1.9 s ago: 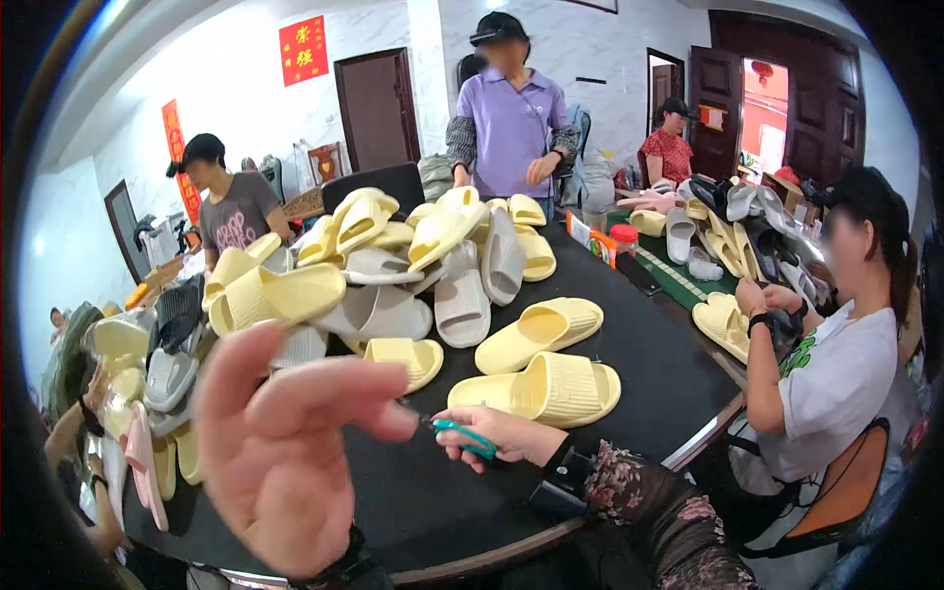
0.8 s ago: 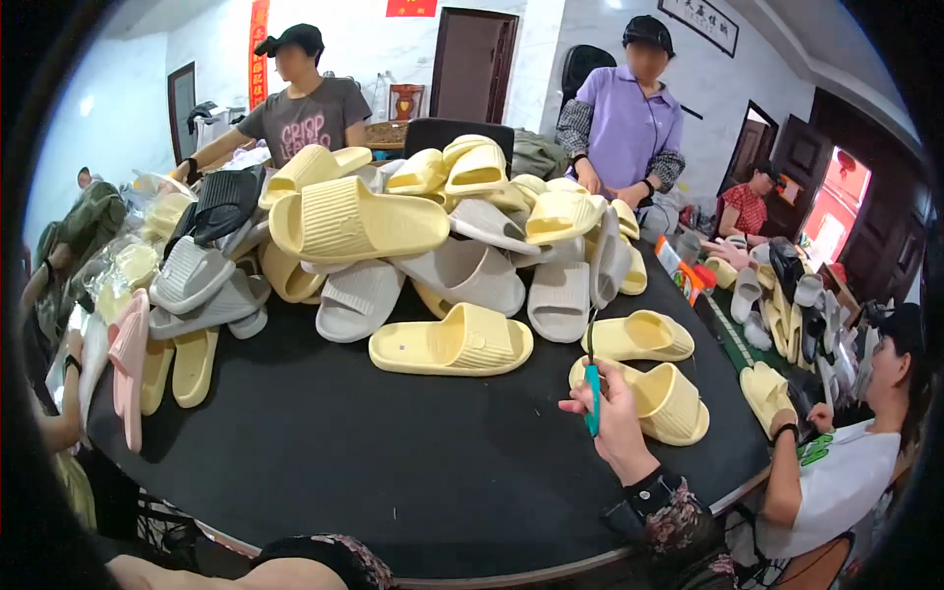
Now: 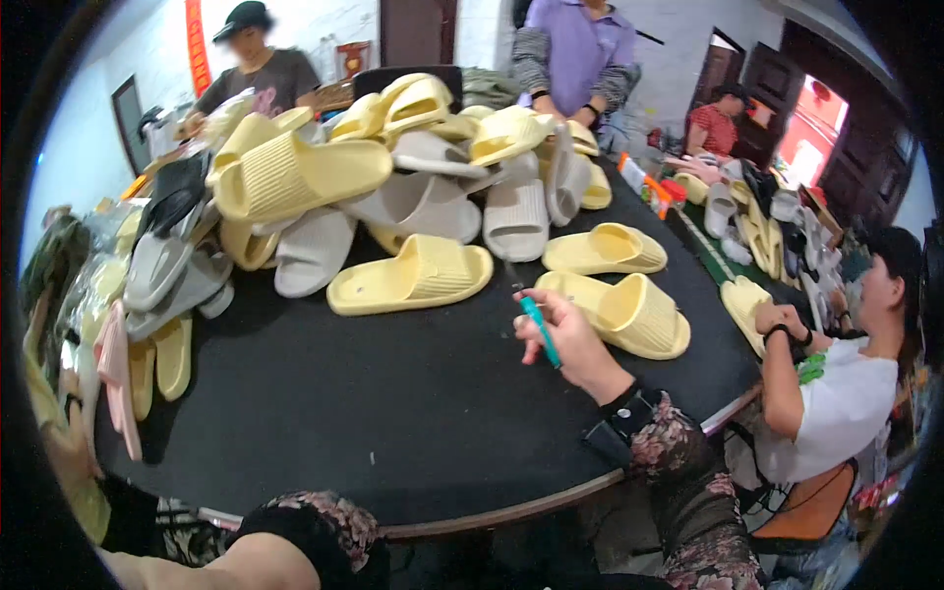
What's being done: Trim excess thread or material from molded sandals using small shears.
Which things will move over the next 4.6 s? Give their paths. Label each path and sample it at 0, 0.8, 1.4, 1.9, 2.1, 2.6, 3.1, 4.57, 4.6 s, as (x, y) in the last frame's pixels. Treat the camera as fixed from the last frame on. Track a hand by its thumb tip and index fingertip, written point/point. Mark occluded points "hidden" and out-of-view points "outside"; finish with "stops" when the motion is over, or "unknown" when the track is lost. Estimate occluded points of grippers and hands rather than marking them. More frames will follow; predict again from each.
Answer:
teal-handled shears: (533, 313) (518, 327) (503, 325) (503, 329) (505, 328) (510, 328) stops
pair of yellow sandals: (292, 168) (292, 168) (292, 168) (292, 168) (292, 168) (292, 168) (299, 171) (326, 297) (324, 287)
right hand: (520, 323)/(516, 297) (508, 340)/(504, 313) (493, 336)/(493, 312) (492, 338)/(492, 315) (494, 337)/(494, 314) (499, 337)/(499, 316) stops

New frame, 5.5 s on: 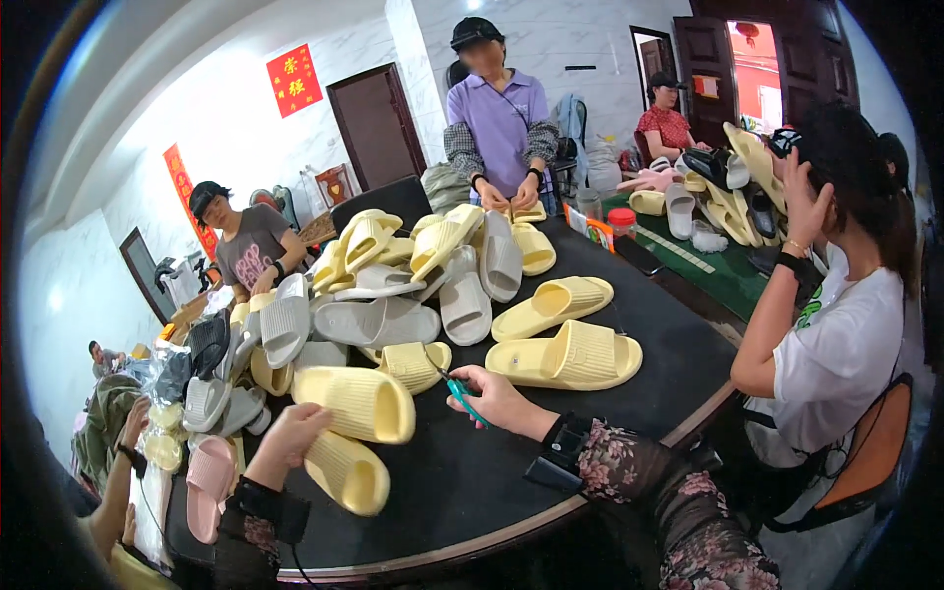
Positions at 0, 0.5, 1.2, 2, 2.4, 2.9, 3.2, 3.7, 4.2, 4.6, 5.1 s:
teal-handled shears: (457, 389) (461, 390) (475, 371) (458, 411) (457, 408) (460, 401) (459, 401) (461, 396) (464, 392) stops
pair of yellow sandals: (351, 429) (413, 467) (356, 390) (347, 398) (354, 396) (369, 394) (379, 398) stops
left hand: (328, 412)/(332, 424) (405, 460)/(415, 462) (366, 398)/(353, 370) (366, 409)/(349, 396) (375, 412)/(357, 390) (394, 422)/(382, 395) (399, 425)/(393, 399) (403, 427)/(400, 406) (402, 428)/(400, 406) (404, 430)/(403, 408) (396, 428)/(392, 420)
right hand: (448, 401)/(449, 382) (452, 401)/(454, 382) (463, 385)/(463, 358) (452, 427)/(448, 395) (448, 424)/(446, 393) (452, 417)/(451, 382) (451, 419)/(450, 384) (453, 410)/(452, 377) (452, 408)/(453, 376) stops

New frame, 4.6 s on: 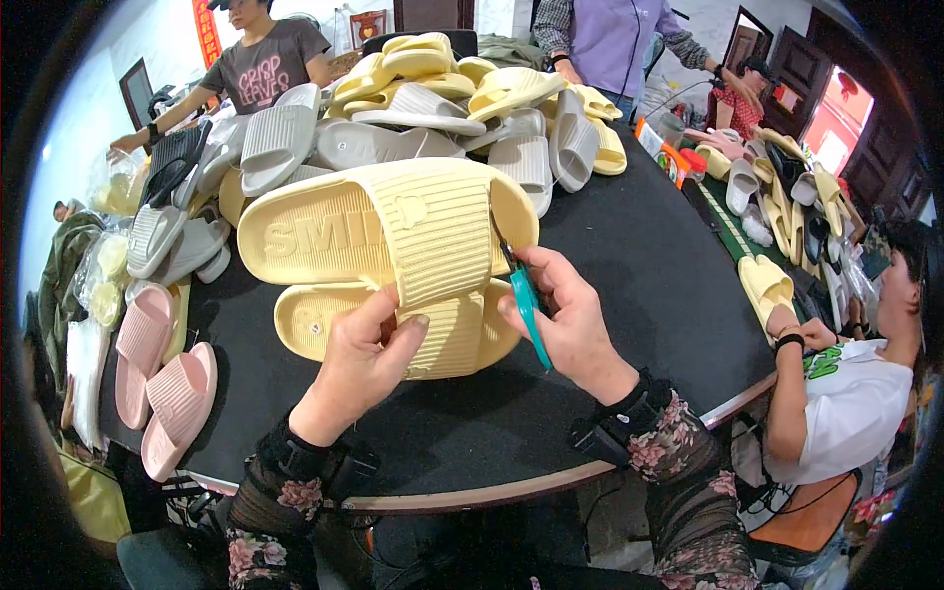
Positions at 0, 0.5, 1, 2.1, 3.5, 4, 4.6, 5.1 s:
teal-handled shears: (521, 285) (517, 283) (525, 277) (530, 282) (507, 313) (524, 299) (411, 285) (499, 312)
pair of yellow sandals: (395, 267) (388, 265) (419, 301) (410, 310) (410, 310) (410, 310) (417, 272) (495, 353)
left hand: (418, 319)/(424, 285) (403, 310)/(399, 298) (410, 320)/(408, 283) unknown
right hand: (499, 301)/(513, 256) (499, 294)/(509, 254) (509, 284)/(518, 244) (513, 298)/(522, 262) (489, 325)/(503, 301) (503, 301)/(506, 293) (396, 331)/(381, 301) (503, 305)/(499, 292)

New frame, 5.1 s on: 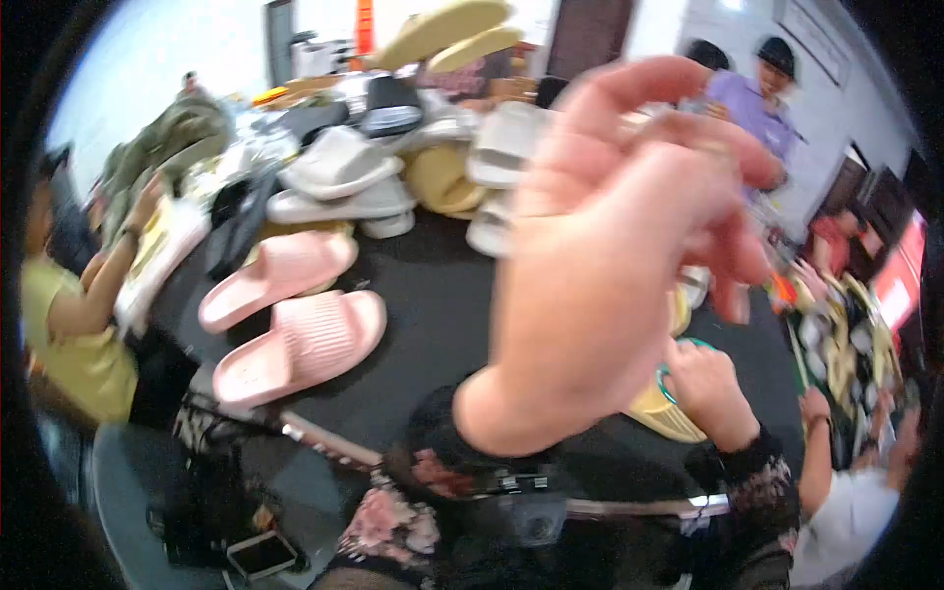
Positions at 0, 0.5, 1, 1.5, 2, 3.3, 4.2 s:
teal-handled shears: (668, 372) (762, 368) (716, 362) (654, 354) (658, 351) (714, 315) (712, 322)
pair of yellow sandals: (661, 401) (735, 347) (758, 367) (758, 367) (758, 367) (681, 359) (613, 347)
left hand: (706, 162)/(687, 80) (550, 51)/(598, 31) (777, 264)/(774, 214) (520, 390)/(535, 354) (373, 350)/(370, 263) (668, 266)/(699, 233) (610, 333)/(599, 326)
right hand: (673, 367)/(673, 356) (767, 371)/(771, 358) (655, 371)/(661, 336) (645, 367)/(653, 339) (648, 362)/(657, 336) (710, 315)/(709, 304) (705, 327)/(705, 309)

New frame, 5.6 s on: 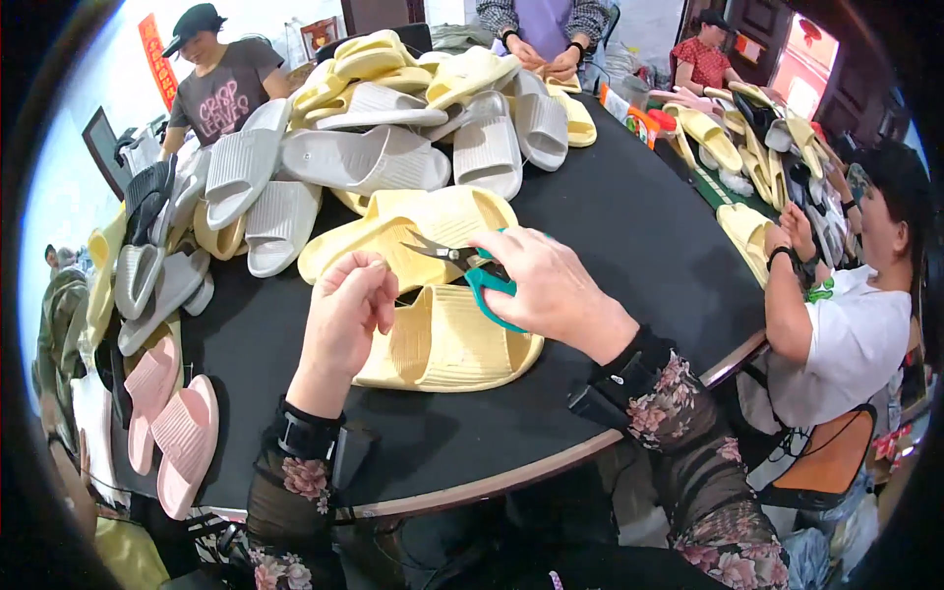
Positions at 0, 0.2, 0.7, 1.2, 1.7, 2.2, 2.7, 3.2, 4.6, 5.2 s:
teal-handled shears: (478, 267) (482, 269) (484, 270) (481, 265) (490, 242) (512, 229) (520, 221) (521, 212) (477, 261) (510, 236)
pair of yellow sandals: (431, 292) (431, 292) (431, 292) (431, 292) (431, 292) (431, 292) (431, 292) (431, 292) (353, 244) (415, 287)
left hand: (377, 261)/(381, 270) (379, 262)/(385, 269) (377, 258)/(385, 263) (390, 263)/(397, 267) (293, 244)/(305, 241) (227, 555)/(231, 553) (324, 577)/(305, 558) (399, 362)/(389, 311) (376, 256)/(360, 214) (436, 291)/(419, 262)
right hand: (493, 283)/(481, 241) (496, 284)/(485, 244) (499, 288)/(489, 247) (495, 283)/(486, 244) (493, 260)/(495, 216) (513, 232)/(499, 196) (524, 225)/(515, 190) (509, 219)/(518, 189) (470, 280)/(473, 241) (489, 251)/(501, 210)

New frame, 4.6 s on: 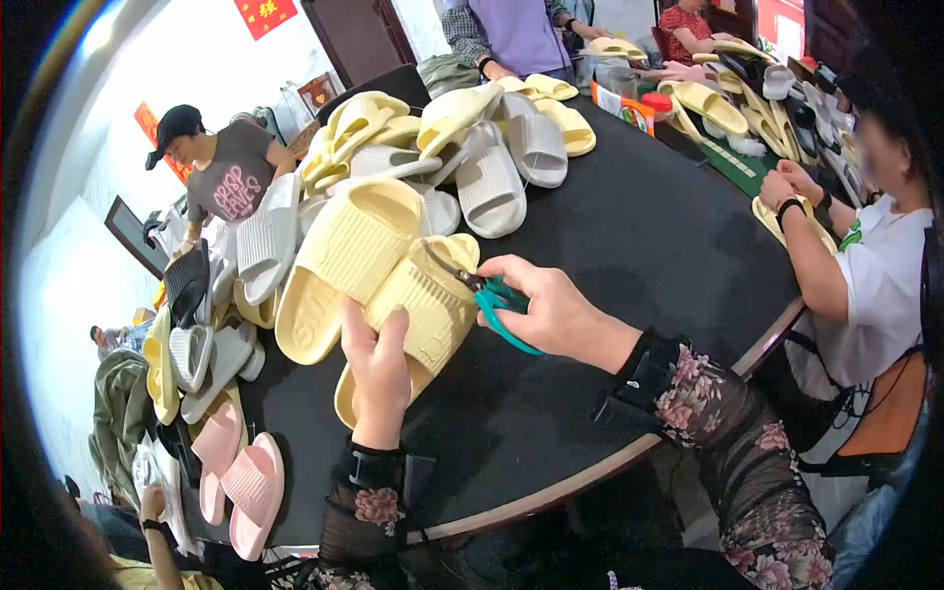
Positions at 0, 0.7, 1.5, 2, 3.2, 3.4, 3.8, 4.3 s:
teal-handled shears: (490, 295) (515, 267) (659, 184) (547, 259) (509, 251) (498, 275) (503, 294) (511, 299)
pair of yellow sandals: (381, 298) (447, 325) (586, 204) (621, 219) stops
pair of pink sandals: (239, 472) (239, 472) (239, 472) (239, 474) (386, 299) (387, 303) (390, 312) (407, 316)
left hand: (396, 309)/(376, 273) (461, 329)/(443, 303) (618, 242)/(615, 187) (207, 437)/(197, 429) (401, 309)/(383, 291) (388, 314)/(383, 305) (381, 340)/(385, 323) (404, 342)/(406, 327)
right hand: (486, 314)/(483, 277) (498, 285)/(501, 243) (644, 182)/(640, 138) (530, 265)/(525, 232) (498, 266)/(490, 225) (483, 299)/(477, 249) (491, 322)/(488, 275) (494, 320)/(494, 275)

